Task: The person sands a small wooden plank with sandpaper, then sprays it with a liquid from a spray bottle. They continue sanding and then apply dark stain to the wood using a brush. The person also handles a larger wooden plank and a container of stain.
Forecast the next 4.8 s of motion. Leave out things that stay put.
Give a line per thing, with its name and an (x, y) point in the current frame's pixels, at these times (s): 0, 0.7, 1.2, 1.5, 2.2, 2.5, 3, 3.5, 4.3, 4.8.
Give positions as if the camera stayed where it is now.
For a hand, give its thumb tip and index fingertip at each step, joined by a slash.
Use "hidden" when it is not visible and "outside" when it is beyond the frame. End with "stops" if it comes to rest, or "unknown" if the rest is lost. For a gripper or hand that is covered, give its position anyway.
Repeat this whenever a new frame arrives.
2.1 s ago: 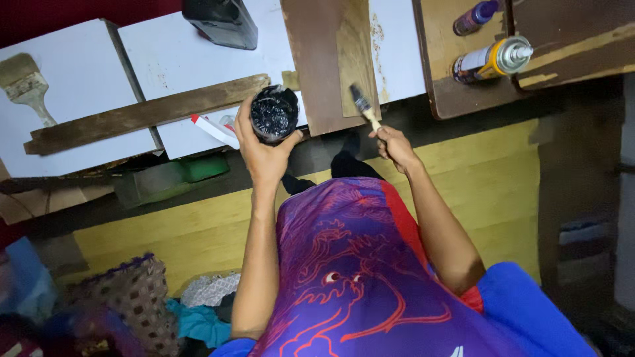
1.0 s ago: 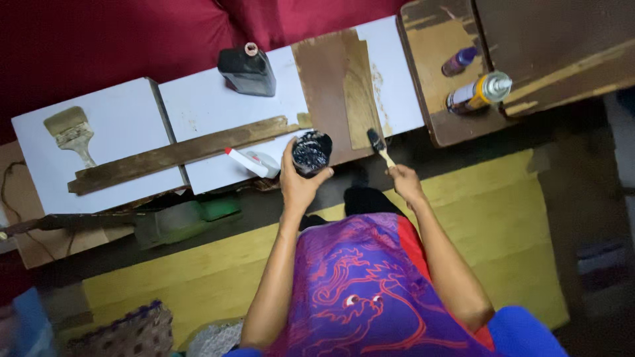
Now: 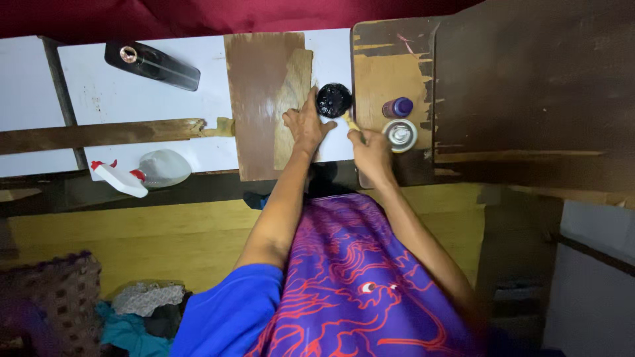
small paintbrush with dark bristles: (351, 123) (362, 128) (349, 121) (339, 109) (300, 135) (209, 138) (174, 136) (142, 129) (145, 114) (100, 149)
left hand: (334, 128)/(312, 87) (336, 127)/(319, 89) (331, 121)/(327, 87) (324, 126)/(325, 89) (211, 150)/(202, 131) (83, 165)/(76, 149) (92, 163)/(68, 134) (95, 166)/(65, 137) (109, 164)/(82, 135) (97, 158)/(44, 134)
right hand: (350, 132)/(352, 141) (369, 140)/(372, 149) (354, 131)/(356, 134) (339, 118)/(345, 118) (307, 152)/(308, 149) (229, 153)/(226, 153) (194, 148)/(194, 149) (162, 124)/(166, 129) (163, 124)/(170, 119) (121, 154)/(129, 154)

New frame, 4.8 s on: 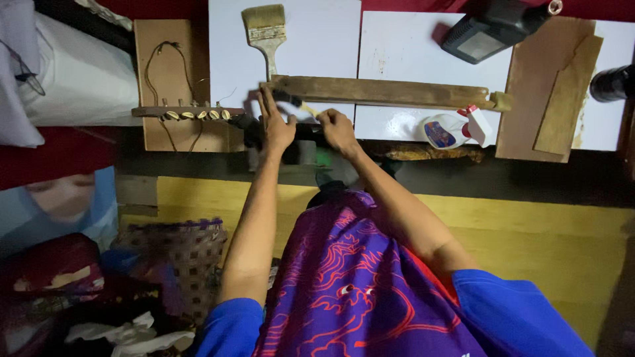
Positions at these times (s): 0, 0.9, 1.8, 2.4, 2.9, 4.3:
small paintbrush with dark bristles: (303, 106) (378, 113) (412, 111) (453, 85) (595, 74) (544, 79)
left hand: (291, 116)/(262, 86) (357, 126)/(356, 86) (384, 118)/(381, 83) (435, 55)/(436, 38) (563, 79)/(551, 49) (497, 23)/(480, 3)
right hand: (322, 112)/(321, 115) (397, 127)/(390, 129) (413, 129)/(406, 133) (454, 118)/(441, 115) (578, 98)/(566, 94) (464, 84)/(487, 49)

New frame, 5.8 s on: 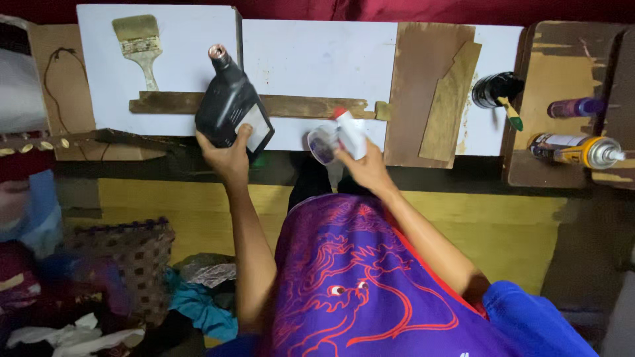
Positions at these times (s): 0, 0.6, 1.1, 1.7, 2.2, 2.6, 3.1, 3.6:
black plastic oil bottle: (233, 111) (258, 157) (320, 167) (307, 174) (275, 174) (298, 173) (368, 173) (395, 179)
spray bottle with white and red trigger: (334, 140) (357, 49) (465, 95) stops
left hand: (246, 126)/(210, 117) (271, 168)/(241, 155) (310, 166)/(299, 150) (300, 162)/(293, 155) (262, 162)/(242, 157) (289, 162)/(279, 157) (381, 163)/(356, 155) (389, 173)/(378, 166)
right hand: (336, 152)/(342, 138) (349, 47)/(360, 29) (335, 161)/(336, 158) (314, 160)/(309, 169) (274, 162)/(278, 172) (303, 161)/(303, 170) (380, 164)/(382, 158) (431, 164)/(402, 160)

